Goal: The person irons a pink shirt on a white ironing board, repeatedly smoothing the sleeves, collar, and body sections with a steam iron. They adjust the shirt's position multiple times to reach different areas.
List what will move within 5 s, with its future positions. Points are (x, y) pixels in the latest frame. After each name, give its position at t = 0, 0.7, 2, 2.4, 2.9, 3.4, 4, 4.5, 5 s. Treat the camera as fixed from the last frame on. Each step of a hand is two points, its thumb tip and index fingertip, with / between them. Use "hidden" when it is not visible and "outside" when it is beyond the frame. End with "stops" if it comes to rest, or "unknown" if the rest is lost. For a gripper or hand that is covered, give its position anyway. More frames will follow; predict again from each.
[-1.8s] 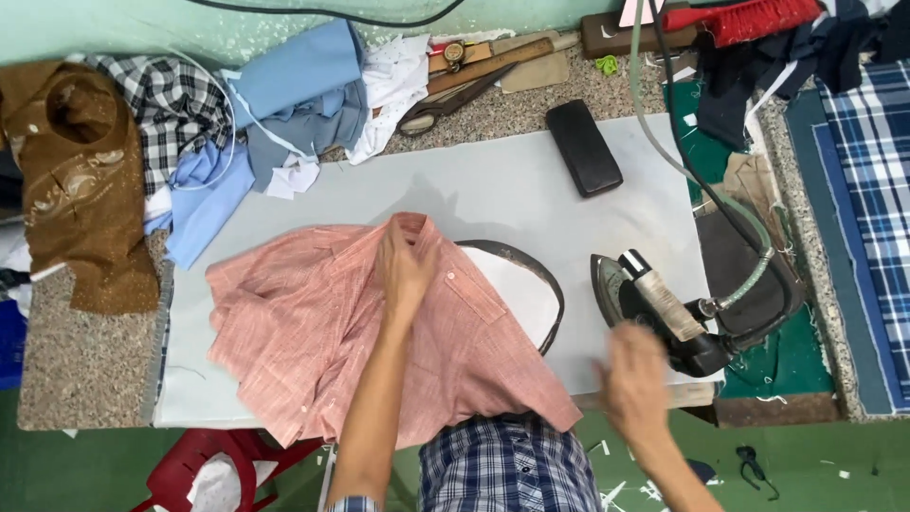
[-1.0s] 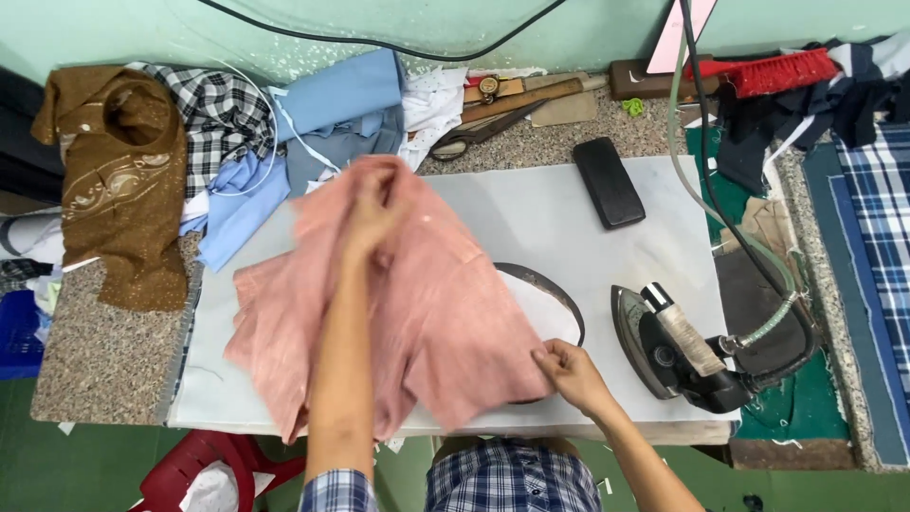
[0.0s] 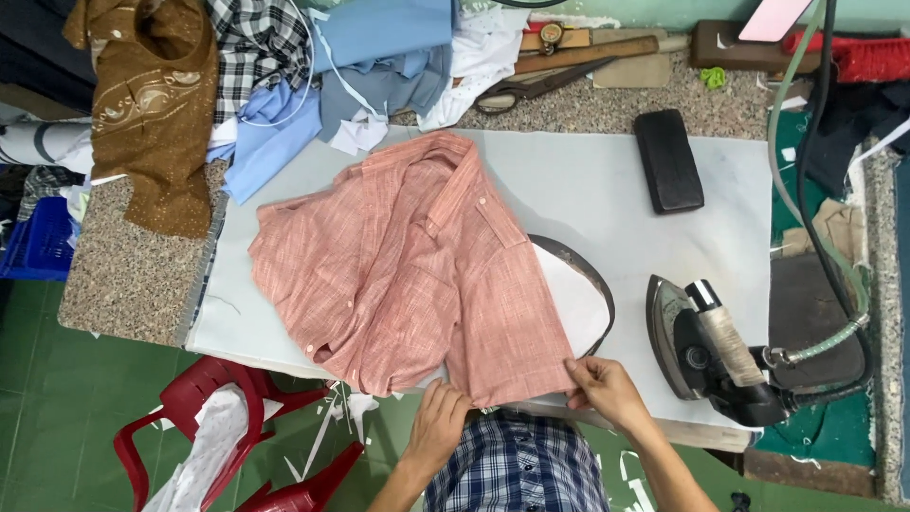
steam iron: (711, 353) (711, 353) (700, 355) (693, 350) (559, 328) (546, 304) (557, 269) (570, 263) (670, 294)
black rectangular pressing block: (668, 161) (668, 161) (664, 193) (524, 275) (443, 381) (487, 369) (535, 349) (539, 349) (530, 289)
left hand: (460, 406)/(467, 398) (546, 322)/(556, 286) (667, 223)/(657, 179) (517, 267)/(508, 249) (416, 371)/(471, 359) (504, 400)/(487, 355) (559, 378)/(535, 340) (559, 376)/(533, 341) (549, 311)/(519, 279)
right hand: (567, 364)/(571, 385) (562, 379)/(559, 396) (678, 337)/(709, 307) (680, 329)/(702, 306) (541, 298)/(571, 311) (528, 297)/(561, 295) (535, 271)/(554, 244) (541, 261)/(561, 237) (646, 276)/(659, 257)

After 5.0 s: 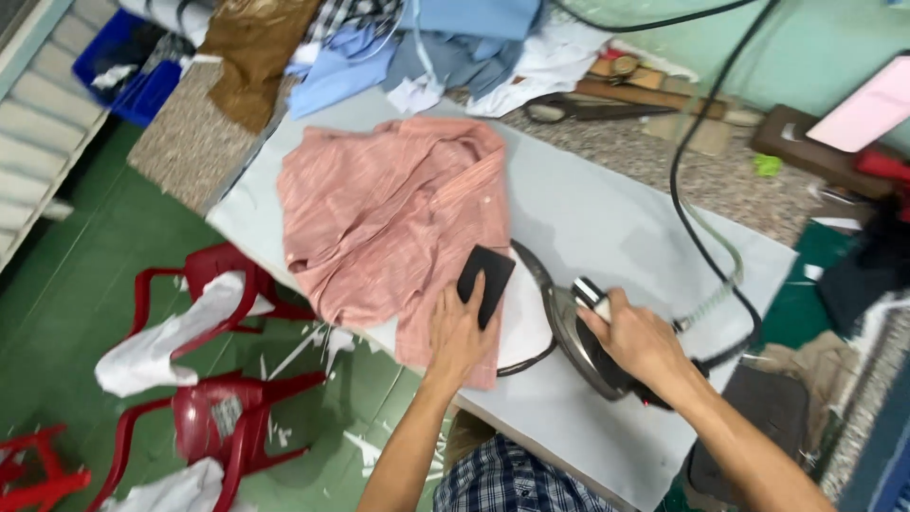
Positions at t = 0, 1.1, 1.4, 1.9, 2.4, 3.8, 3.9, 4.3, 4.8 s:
pink shirt: (398, 235) (398, 234) (396, 235) (348, 169) (411, 174) (408, 211) stops
steam iron: (600, 341) (756, 449) stops
black rectangular pressing block: (482, 284) (657, 328) stops
left hand: (495, 313)/(480, 273) (501, 179)/(483, 148) (479, 171)/(457, 174) outside (300, 219)/(298, 214) (451, 353)/(460, 305) (457, 359)/(472, 310) (461, 396)/(475, 354) (451, 339)/(442, 308)
right hand: (582, 313)/(610, 306) (652, 430)/(715, 435) (479, 336)/(530, 326) (546, 236)/(543, 237) (572, 286)/(575, 272) (455, 344)/(483, 311) (461, 343)/(481, 309) (591, 416)/(619, 408) (484, 352)/(496, 326)

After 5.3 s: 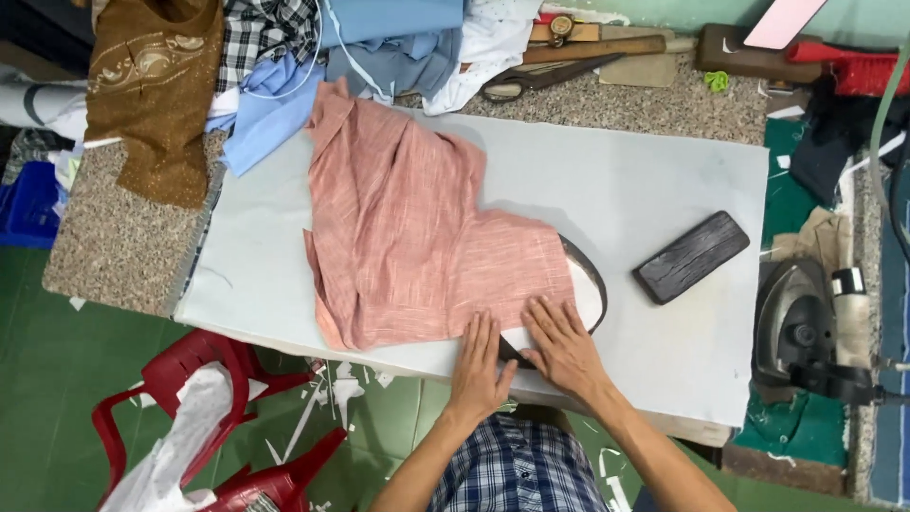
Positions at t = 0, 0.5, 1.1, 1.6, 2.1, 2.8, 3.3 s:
steam iron: (810, 330) (810, 330) (795, 324) (702, 297) (498, 286) (548, 304) (560, 306)
black rectangular pressing block: (690, 256) (690, 256) (679, 263) (392, 363) (343, 303) (403, 313) (412, 307)
left hand: (514, 360)/(497, 317) (531, 401)/(512, 360) (686, 294)/(691, 260) (362, 366)/(394, 340) (336, 289)/(381, 292) (381, 297)/(429, 321) (390, 291)/(431, 311)
right hand: (520, 351)/(522, 309) (596, 356)/(608, 323) (805, 332)/(836, 312) (695, 297)/(714, 264) (460, 255)/(489, 260) (554, 257)/(573, 284) (570, 257)/(589, 286)

